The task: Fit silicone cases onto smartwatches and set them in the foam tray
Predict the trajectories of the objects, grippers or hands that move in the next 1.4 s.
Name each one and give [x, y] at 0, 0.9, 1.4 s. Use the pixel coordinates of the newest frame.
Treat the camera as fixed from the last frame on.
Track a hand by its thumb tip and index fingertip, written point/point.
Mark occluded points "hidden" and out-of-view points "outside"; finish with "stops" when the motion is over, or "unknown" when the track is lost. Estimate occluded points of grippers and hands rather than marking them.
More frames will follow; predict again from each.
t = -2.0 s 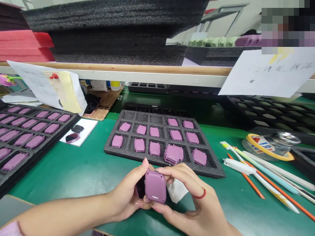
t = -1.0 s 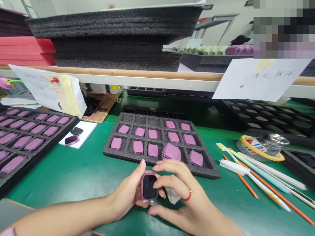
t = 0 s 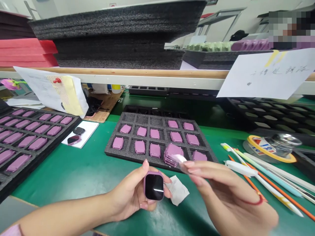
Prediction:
purple smartwatch: [154, 187] [155, 191] [174, 152]
left hand: [152, 158]/[168, 182] [152, 159]/[159, 184] [162, 170]/[164, 195]
right hand: [189, 173]/[189, 172] [150, 203]/[157, 177] [172, 154]/[175, 143]

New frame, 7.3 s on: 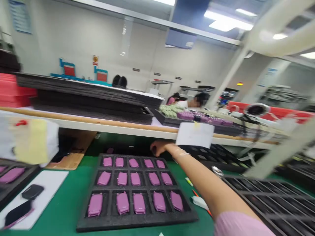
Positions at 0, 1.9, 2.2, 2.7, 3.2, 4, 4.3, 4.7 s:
right hand: [150, 153]/[150, 150] outside/[153, 197] outside/[159, 210] outside/[154, 211] outside/[155, 210] outside/[158, 221] [173, 223]/[146, 202] outside/[143, 206]

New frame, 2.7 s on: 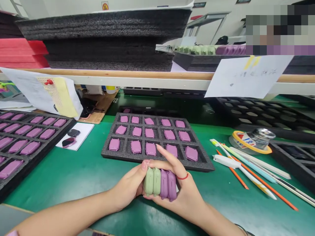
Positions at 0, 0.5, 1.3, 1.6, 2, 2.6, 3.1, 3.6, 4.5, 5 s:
purple smartwatch: [172, 186] [172, 186] [165, 186] [165, 189] [168, 190] [171, 185] [171, 184] [172, 186] [164, 190] [164, 189]
purple smartwatch: [164, 184] [164, 183] [157, 184] [157, 187] [161, 190] [163, 183] [163, 182] [164, 184] [156, 188] [156, 186]
green smartwatch: [157, 182] [157, 181] [150, 184] [150, 187] [153, 191] [156, 181] [156, 180] [157, 177] [149, 186] [148, 187]
green smartwatch: [149, 181] [149, 180] [142, 184] [142, 188] [146, 195] [147, 180] [148, 180] [149, 176] [142, 183] [141, 187]
left hand: [151, 160]/[164, 170] [150, 159]/[163, 167] [173, 208]/[166, 177] [171, 207]/[168, 178] [168, 205]/[174, 180] [173, 209]/[169, 180] [172, 205]/[167, 173] [163, 182]/[161, 166] [174, 206]/[168, 179] [168, 205]/[164, 177]
right hand: [146, 194]/[158, 147] [145, 192]/[159, 147] [160, 219]/[160, 152] [177, 158]/[154, 145] [145, 207]/[150, 147] [147, 194]/[151, 158] [148, 192]/[156, 150] [151, 187]/[157, 152] [149, 198]/[155, 161] [176, 155]/[157, 144]

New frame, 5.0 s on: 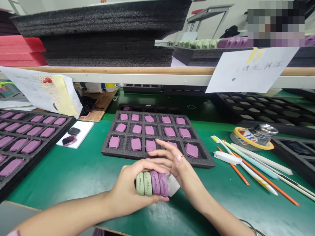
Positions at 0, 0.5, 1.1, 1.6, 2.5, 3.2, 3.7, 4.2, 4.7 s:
purple smartwatch: [163, 185] [166, 185] [156, 175] [156, 175] [155, 179] [152, 176] [163, 153] [161, 150] [161, 150]
purple smartwatch: [156, 183] [159, 184] [146, 176] [146, 176] [145, 178] [140, 181] [146, 171] [149, 174] [150, 176]
green smartwatch: [148, 184] [151, 185] [140, 175] [141, 175] [138, 177] [135, 174] [136, 170] [140, 177] [139, 179]
green smartwatch: [140, 184] [144, 188] [134, 174] [136, 174] [134, 176] [131, 172] [131, 170] [135, 180] [133, 180]
left hand: [168, 201]/[163, 174] [168, 202]/[169, 175] [155, 164]/[163, 169] [150, 163]/[159, 170] [145, 167]/[160, 167] [144, 159]/[160, 172] [146, 156]/[152, 162] [146, 154]/[155, 173] [146, 154]/[158, 168]
right hand: [176, 151]/[156, 141] [144, 201]/[148, 147] [153, 183]/[156, 166] [157, 181]/[161, 185] [181, 200]/[162, 191] [153, 185]/[152, 162] [164, 156]/[162, 143] [154, 175]/[155, 179] [183, 153]/[184, 145]

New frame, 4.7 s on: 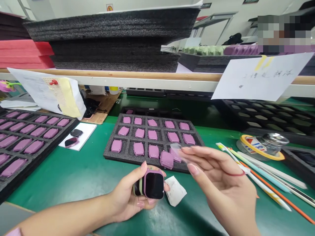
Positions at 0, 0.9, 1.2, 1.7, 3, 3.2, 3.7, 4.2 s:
purple smartwatch: [154, 185] [155, 185] [172, 162] [169, 156] stops
green smartwatch: [142, 186] [141, 179] [145, 178] [153, 183] [156, 185] [154, 186] [156, 189] [169, 154]
green smartwatch: [136, 187] [136, 178] [137, 177] [141, 186] [141, 189] [141, 189] [141, 189] [147, 189]
left hand: [150, 161]/[162, 175] [153, 164]/[154, 177] [155, 167]/[152, 171] [150, 158]/[161, 179] [150, 159]/[165, 179] [152, 161]/[164, 179] [152, 161]/[159, 180] [155, 162]/[155, 187]
right hand: [190, 161]/[190, 153] [154, 195]/[154, 170] [170, 168]/[168, 152] [158, 191]/[162, 168] [181, 206]/[160, 197] [168, 209]/[152, 203] [150, 203]/[152, 173] [170, 157]/[171, 145]

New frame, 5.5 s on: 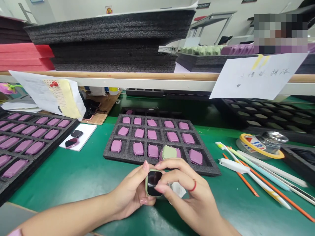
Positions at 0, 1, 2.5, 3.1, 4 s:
green smartwatch: [170, 153] [170, 153] [170, 153] [176, 189] [172, 196]
green smartwatch: [155, 183] [154, 187] [162, 146] [162, 146] [186, 196]
left hand: [152, 160]/[162, 176] [150, 161]/[165, 180] [159, 168]/[159, 184] [172, 201]/[182, 183] [163, 218]/[168, 209]
right hand: [160, 180]/[162, 187] [176, 209]/[156, 200] [167, 153]/[166, 154] [172, 146]/[152, 143] [189, 205]/[177, 190]

